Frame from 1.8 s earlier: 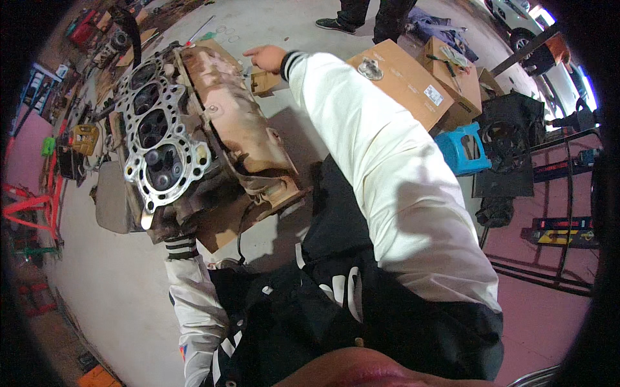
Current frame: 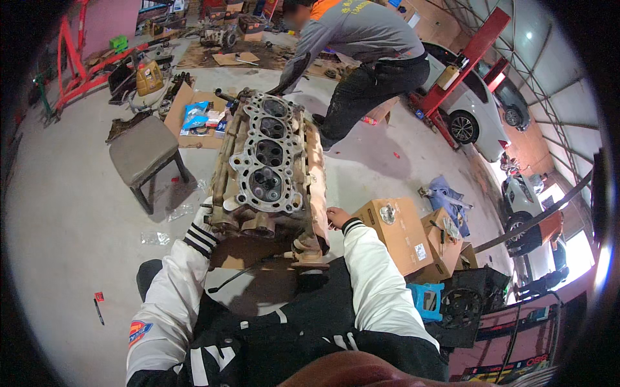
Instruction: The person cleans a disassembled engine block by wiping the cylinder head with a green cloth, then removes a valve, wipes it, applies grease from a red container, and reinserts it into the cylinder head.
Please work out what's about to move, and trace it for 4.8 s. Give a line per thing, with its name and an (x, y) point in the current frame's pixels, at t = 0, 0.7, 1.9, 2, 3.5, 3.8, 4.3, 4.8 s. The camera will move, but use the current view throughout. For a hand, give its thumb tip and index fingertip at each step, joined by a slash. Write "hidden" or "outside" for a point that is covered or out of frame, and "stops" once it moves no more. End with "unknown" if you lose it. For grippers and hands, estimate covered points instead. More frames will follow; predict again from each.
green cloth: hidden (306, 87) (333, 79) (364, 102) (367, 276) (383, 271) (393, 266) (393, 267)
left hand: (215, 195)/(236, 197) (214, 194)/(237, 196) (218, 194)/(238, 195) (218, 194)/(238, 196) (210, 188)/(216, 190) (210, 187)/(216, 191) (208, 188)/(213, 190) (206, 191)/(221, 183)
right hand: (324, 213)/(322, 213) (343, 196)/(344, 192) (376, 60)/(376, 58) (420, 91)/(417, 88) (413, 276)/(404, 269) (420, 270)/(429, 257) (455, 251)/(453, 243) (447, 249)/(445, 238)

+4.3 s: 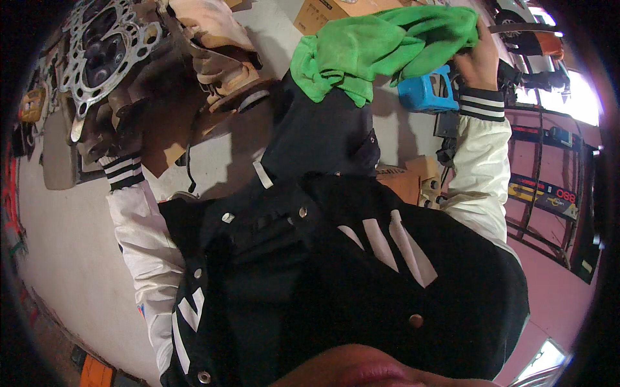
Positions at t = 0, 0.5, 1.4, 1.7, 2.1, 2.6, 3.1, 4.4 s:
green cloth: (380, 48) (381, 48) (177, 24) (191, 28) (192, 43) (218, 8) (215, 8) (256, 23)
left hand: (106, 112)/(115, 107) (101, 120)/(111, 95) (113, 106)/(129, 86) (123, 101)/(140, 80) (108, 107)/(123, 84) (86, 135)/(91, 119) (119, 131)/(97, 103) (194, 41)/(207, 74)
right hand: (464, 23)/(457, 13) (455, 17)/(444, 3) (102, 14)/(93, 17) (119, 38)/(89, 42) (124, 52)/(107, 40) unknown

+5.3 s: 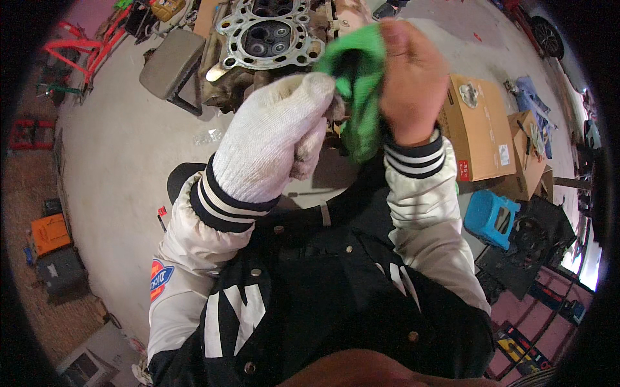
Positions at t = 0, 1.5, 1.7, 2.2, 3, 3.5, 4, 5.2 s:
green cloth: (360, 85) (399, 70) (375, 67) (394, 70) (381, 74) (335, 68) (362, 79) (364, 72)
metal engine valve: hidden (339, 86) (335, 85) (333, 88) (317, 101) (322, 98) (327, 95) (319, 92)
left hand: (323, 74)/(332, 114) (330, 89)/(341, 125) (326, 88)/(338, 122) (327, 90)/(338, 125) (305, 83)/(328, 129) (329, 96)/(335, 145) (322, 91)/(330, 142) (319, 96)/(333, 130)
right hand: (384, 16)/(376, 31) (453, 9)/outside (391, 21)/(374, 32) (441, 5)/(391, 2) (417, 4)/(367, 11) (328, 51)/(345, 54) (372, 24)/(362, 43) outside/(362, 20)

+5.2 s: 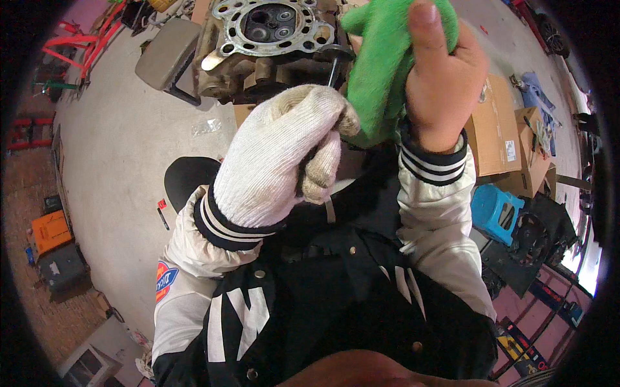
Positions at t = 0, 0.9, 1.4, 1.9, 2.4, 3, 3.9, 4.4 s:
green cloth: (383, 63) (389, 60) (378, 68) (381, 63) (379, 65) (374, 68) (375, 69) (314, 68)
metal engine valve: (331, 84) (325, 116) (317, 117) (311, 125) (311, 134) (316, 141) (312, 134) (329, 188)
left hand: (333, 89)/(347, 127) (321, 96)/(339, 146) (291, 77)/(331, 133) (297, 94)/(340, 154) (300, 94)/(333, 164) (328, 115)/(338, 169) (301, 102)/(329, 165) (355, 139)/(340, 178)
right hand: outside/(380, 4) (447, 5)/(396, 9) outside outside outside outside outside (303, 92)/(320, 71)

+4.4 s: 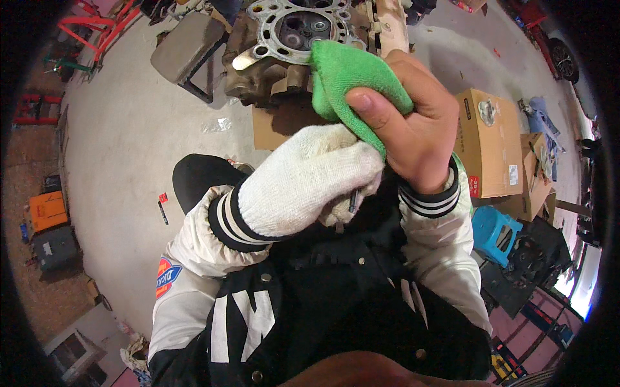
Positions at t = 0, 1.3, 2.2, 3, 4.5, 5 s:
green cloth: (354, 82) (401, 54) (432, 115) hidden (411, 113) (411, 113)
metal engine valve: (355, 199) (283, 164) (327, 158) (272, 181) hidden hidden
left hand: (385, 156)/(363, 190) (279, 178)/(274, 176) (361, 182)/(371, 159) (276, 191)/(271, 183) (265, 194)/(264, 185) (266, 196)/(263, 189)
right hand: (342, 104)/(357, 85) outside (497, 124)/(508, 120) unknown

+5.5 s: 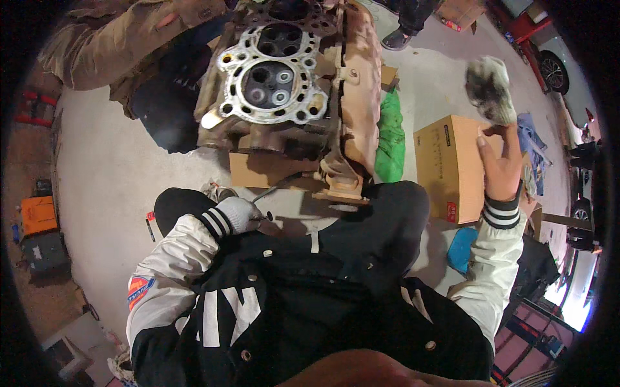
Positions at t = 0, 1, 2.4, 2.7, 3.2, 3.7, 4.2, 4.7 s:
metal engine valve: (262, 218) (271, 231) (268, 230) (267, 231) (268, 230) (266, 231) (268, 232) (267, 227)
dirty white rag glove with orange cuff: (489, 89) (254, 55) (273, 55) (282, 51) (275, 46) (272, 56) (258, 63) (266, 62)
left hand: (257, 226)/(255, 221) (264, 238)/(261, 230) stops
right hand: (479, 140)/(496, 113) (273, 101)/(285, 87) (292, 53)/(287, 50) (300, 57)/(294, 44) (299, 49)/(294, 35) (307, 59)/(288, 34) (287, 66)/(280, 60) (298, 61)/(290, 57)

